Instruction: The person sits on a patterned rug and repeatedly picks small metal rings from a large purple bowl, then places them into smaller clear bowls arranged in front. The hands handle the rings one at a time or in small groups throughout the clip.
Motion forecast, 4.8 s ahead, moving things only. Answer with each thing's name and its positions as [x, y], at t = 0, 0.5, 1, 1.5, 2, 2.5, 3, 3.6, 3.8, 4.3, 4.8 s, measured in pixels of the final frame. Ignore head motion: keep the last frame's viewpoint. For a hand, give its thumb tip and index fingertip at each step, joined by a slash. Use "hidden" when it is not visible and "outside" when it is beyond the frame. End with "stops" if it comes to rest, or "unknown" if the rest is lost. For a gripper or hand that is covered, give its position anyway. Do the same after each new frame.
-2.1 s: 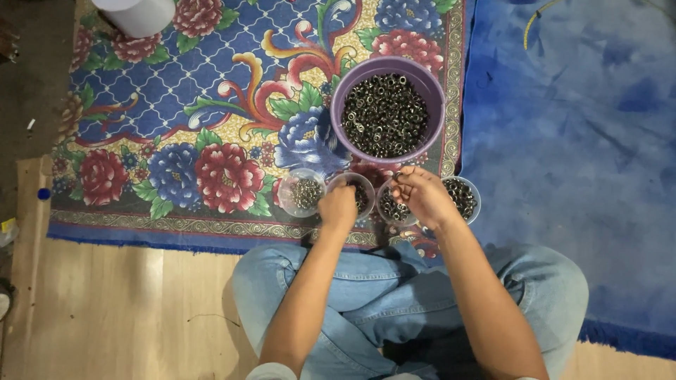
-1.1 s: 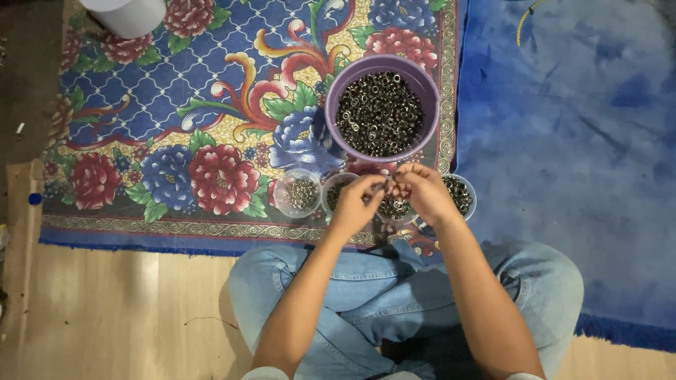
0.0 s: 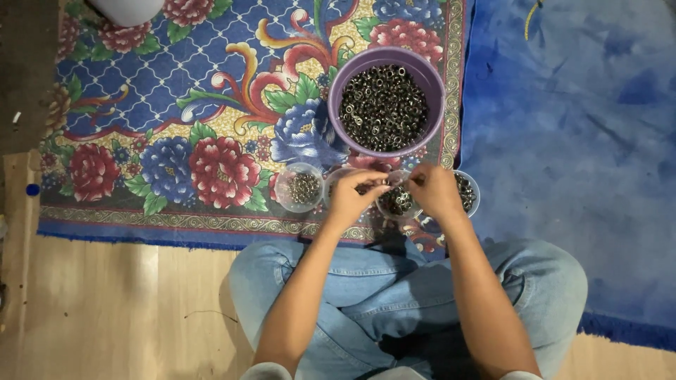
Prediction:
small bunch of metal rings: [412, 183] [390, 184] hidden hidden hidden hidden hidden hidden hidden hidden hidden
small bunch of metal rings: hidden hidden hidden hidden hidden hidden hidden hidden hidden [380, 127] [394, 133]
left hand: [386, 187]/[386, 175] [386, 195]/[388, 175] [379, 187]/[380, 178] [376, 184]/[378, 177] [376, 183]/[378, 177] [376, 181]/[378, 175] [367, 179]/[367, 173] stops
right hand: [407, 185]/[407, 178] [396, 189]/[394, 180] [409, 150]/[410, 145] [389, 181]/[394, 168] [390, 181]/[394, 177] [384, 178]/[392, 171] [384, 191]/[391, 182] [374, 129]/[361, 112] [373, 132]/[359, 122] [383, 131]/[375, 128] [387, 138]/[388, 135]

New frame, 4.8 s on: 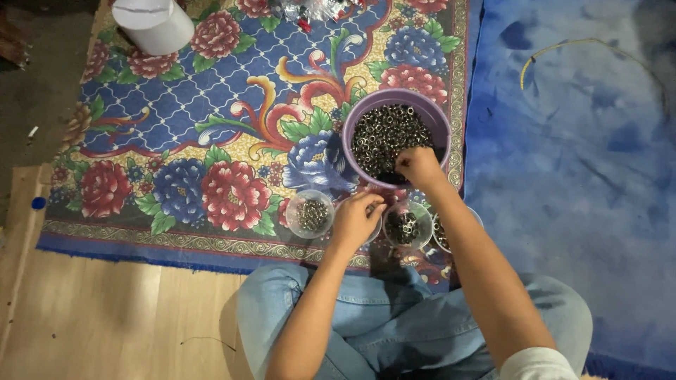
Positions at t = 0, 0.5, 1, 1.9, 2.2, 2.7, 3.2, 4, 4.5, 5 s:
small bunch of metal rings: [402, 164] [393, 203] [396, 211] [401, 212] [399, 206] [407, 207] [403, 210] [399, 202] hidden hidden
left hand: [382, 206]/[383, 201] [401, 216]/[395, 193] [388, 209]/[391, 205] [396, 215]/[399, 209] [393, 207]/[393, 203] [398, 212]/[402, 196] [397, 211]/[400, 205] [384, 215]/[384, 208] [375, 221]/[376, 213] [382, 213]/[383, 208]
right hand: [395, 168]/[396, 165] [391, 203]/[392, 199] [400, 213]/[396, 202] [406, 212]/[401, 207] [409, 208]/[402, 200] [417, 214]/[407, 201] [412, 207]/[400, 202] [404, 202]/[403, 197] [407, 177]/[405, 172] [389, 171]/[382, 169]

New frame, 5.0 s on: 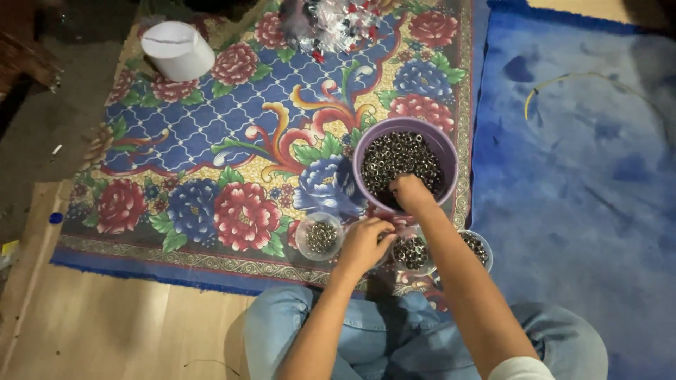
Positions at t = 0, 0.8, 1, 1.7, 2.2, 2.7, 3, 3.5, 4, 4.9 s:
small bunch of metal rings: hidden [412, 248] [397, 243] [404, 235] [426, 232] [404, 234] [402, 236] [425, 229] [430, 225] hidden
left hand: [393, 236]/[394, 231] [401, 238]/[405, 226] [392, 244]/[393, 236] [391, 239]/[391, 235] [403, 259]/[403, 249] [401, 236]/[399, 232] [395, 237]/[395, 234] [396, 237]/[399, 231] [390, 233]/[392, 231] [394, 186]/[399, 180]
right hand: [398, 195]/[392, 192] [414, 251]/[411, 242] [398, 248]/[397, 238] [410, 234]/[405, 226] [415, 234]/[421, 224] [400, 246]/[406, 232] [404, 242]/[408, 232] [423, 229]/[420, 218] [416, 231]/[424, 221] [410, 239]/[409, 235]

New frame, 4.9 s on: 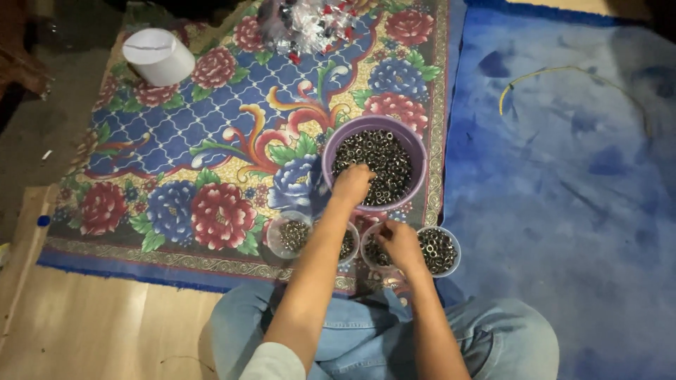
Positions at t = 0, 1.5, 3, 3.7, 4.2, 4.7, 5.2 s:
small bunch of metal rings: [370, 177] [331, 239] [332, 236] hidden hidden hidden hidden
left hand: [368, 184]/[372, 178] [333, 236]/[335, 227] [339, 240]/[338, 234] [321, 220]/[319, 216] [341, 223]/[342, 219] [352, 226]/[353, 220] [351, 225]/[353, 219]
right hand: [378, 237]/[378, 232] [358, 236]/[358, 227] [356, 242]/[358, 226] [346, 243]/[346, 225] [391, 207]/[389, 200] [370, 190]/[365, 181] [372, 192]/[368, 187]

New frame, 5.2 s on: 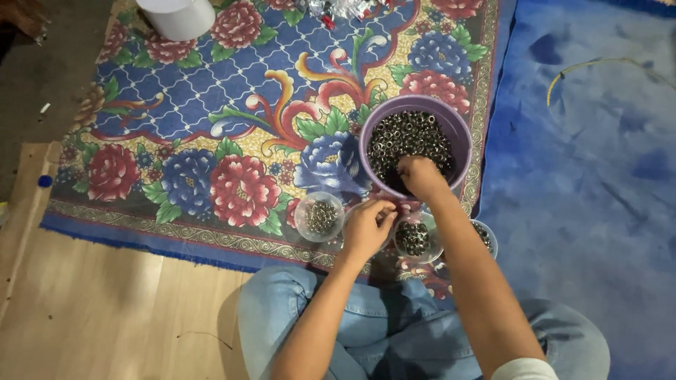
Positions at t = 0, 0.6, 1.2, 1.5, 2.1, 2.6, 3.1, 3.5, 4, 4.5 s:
small bunch of metal rings: [402, 170] [420, 188] [421, 219] [424, 227] [410, 231] [427, 226] [419, 221] hidden hidden hidden
left hand: [391, 213]/[394, 208] [401, 215]/[399, 205] [412, 228]/[412, 219] [414, 235]/[412, 228] [409, 231]/[409, 227] [394, 216]/[395, 211] [399, 221]/[401, 214] [401, 224]/[401, 220] [397, 237]/[395, 232] [398, 238]/[398, 234]
right hand: [404, 178]/[400, 172] [417, 192]/[419, 179] [425, 218]/[427, 205] [425, 230]/[427, 222] [412, 238]/[410, 225] [421, 232]/[417, 223] [413, 225]/[410, 217] [419, 212]/[415, 205] [417, 208]/[413, 202] [419, 186]/[420, 177]

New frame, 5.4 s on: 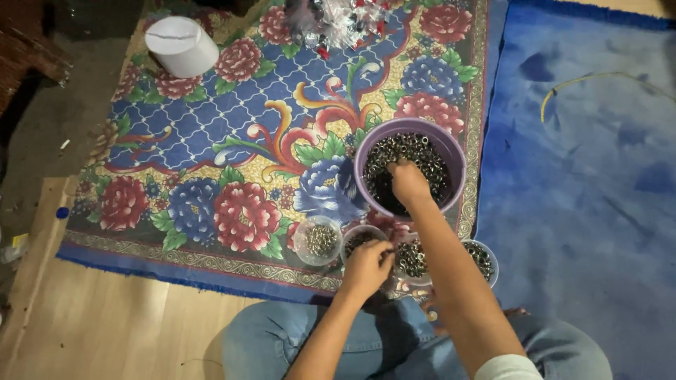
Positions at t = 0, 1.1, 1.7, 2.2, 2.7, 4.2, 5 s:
small bunch of metal rings: [395, 166] [403, 250] [404, 248] [408, 244] [405, 244] [407, 249] [409, 251]
right hand: [399, 180]/[392, 172] [405, 250]/[403, 241] [412, 246]/[405, 241] [408, 250]/[407, 247] [416, 242]/[406, 239] [411, 251]/[406, 240] [414, 250]/[407, 238]

